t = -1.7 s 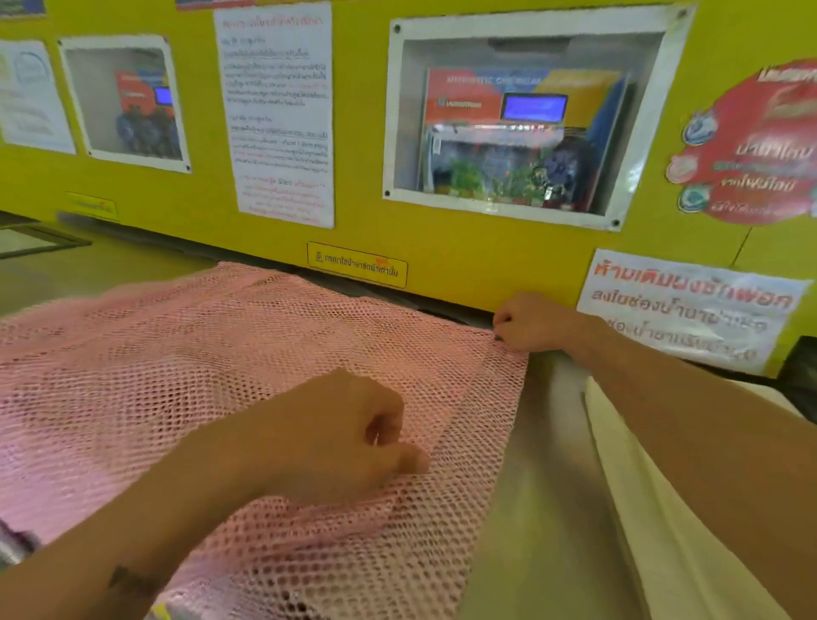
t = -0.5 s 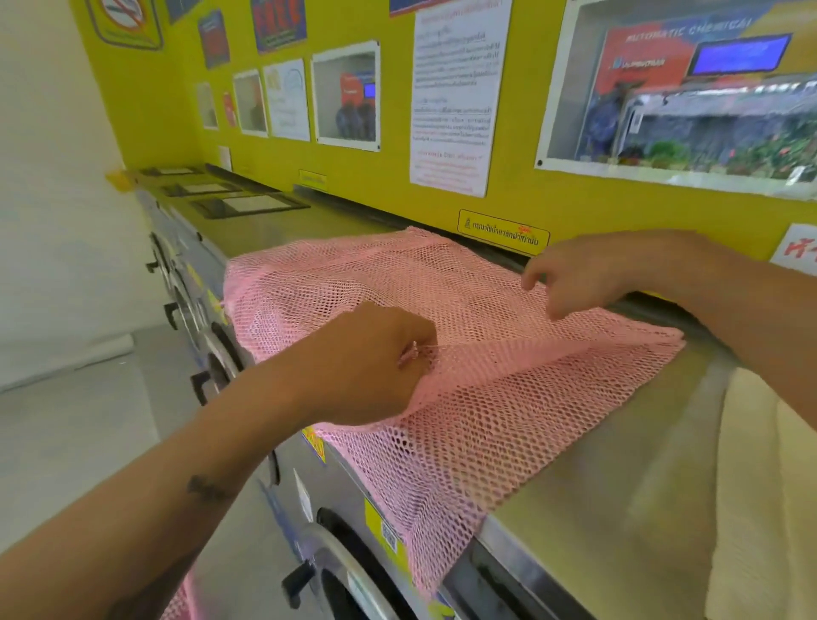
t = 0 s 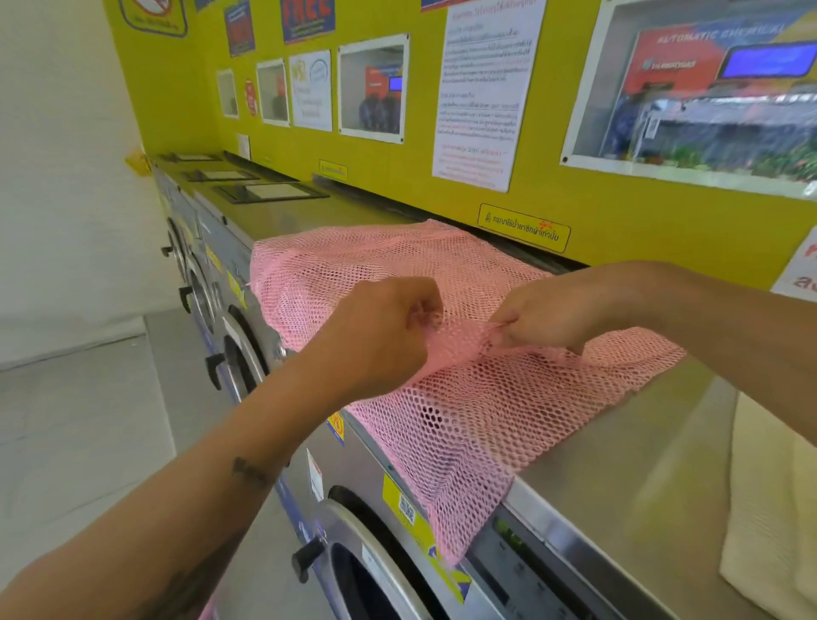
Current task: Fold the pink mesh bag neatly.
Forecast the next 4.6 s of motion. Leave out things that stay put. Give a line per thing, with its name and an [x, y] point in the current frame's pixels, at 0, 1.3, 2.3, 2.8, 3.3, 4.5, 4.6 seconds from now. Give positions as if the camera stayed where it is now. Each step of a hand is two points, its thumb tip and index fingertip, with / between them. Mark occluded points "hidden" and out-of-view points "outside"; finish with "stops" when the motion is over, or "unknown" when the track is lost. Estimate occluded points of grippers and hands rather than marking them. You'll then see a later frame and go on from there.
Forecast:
pink mesh laundry bag: [447, 332] [392, 373] [405, 331] [448, 342] [438, 324] [294, 252] [302, 245]
left hand: [413, 311]/[440, 320] [384, 547]/[401, 552] [482, 413]/[471, 425] [554, 475]/[523, 452] [521, 422]/[526, 410] [257, 232]/[264, 240] [262, 216]/[269, 227]
right hand: [490, 338]/[484, 348] [536, 396]/[517, 404] [567, 393]/[568, 392] [620, 410]/[589, 391] [655, 411]/[577, 341] [429, 186]/[433, 191] [423, 180]/[427, 185]

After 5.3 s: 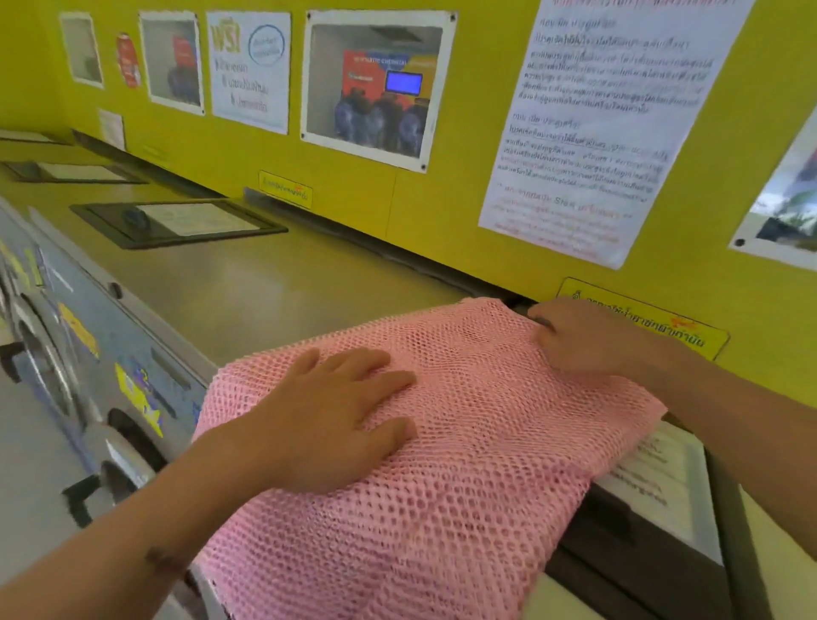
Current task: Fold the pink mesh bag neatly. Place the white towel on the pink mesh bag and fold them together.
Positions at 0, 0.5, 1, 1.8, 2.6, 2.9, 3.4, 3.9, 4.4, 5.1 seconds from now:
pink mesh laundry bag: [421, 460] [445, 461] outside stops
white towel with shirt print: outside outside outside outside outside [793, 436] [452, 446] [462, 440] [400, 493] [391, 467]
left hand: [412, 419]/[418, 363] [449, 378]/[447, 348] outside outside outside [502, 224]/[582, 201] [250, 389]/[302, 362] [332, 436]/[367, 418] [205, 508]/[251, 431] outside/[318, 495]
right hand: [525, 326]/[528, 346] [547, 366]/[537, 330] outside outside outside outside [654, 304]/[632, 325] [611, 342]/[575, 309] [470, 399]/[453, 360] outside/[357, 543]

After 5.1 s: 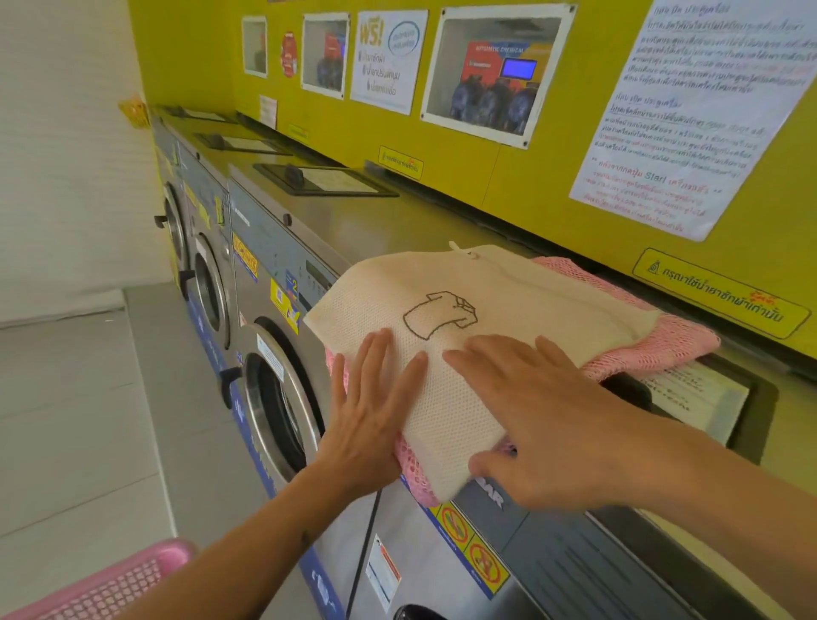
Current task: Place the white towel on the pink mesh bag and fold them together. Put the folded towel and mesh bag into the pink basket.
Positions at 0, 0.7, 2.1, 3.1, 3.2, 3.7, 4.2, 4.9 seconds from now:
pink mesh laundry bag: [613, 358] [474, 433] [550, 333] [526, 315] [524, 306] [498, 325] [376, 343] [60, 599]
white towel with shirt print: [472, 326] [507, 316] [450, 249] [611, 357] [604, 351] [564, 381] [447, 442] outside
left hand: [429, 445]/[417, 351] [371, 394]/[387, 358] [575, 298]/[572, 282] [486, 257]/[462, 249] [494, 265]/[465, 259] [456, 313]/[433, 244] [282, 332]/[272, 244] [13, 575]/[42, 511]
right hand: [472, 455]/[448, 353] [517, 400]/[475, 379] [641, 321]/[619, 310] [575, 302]/[591, 254] [574, 305]/[596, 246] [546, 320]/[575, 254] [430, 340]/[441, 263] [128, 576]/[163, 529]

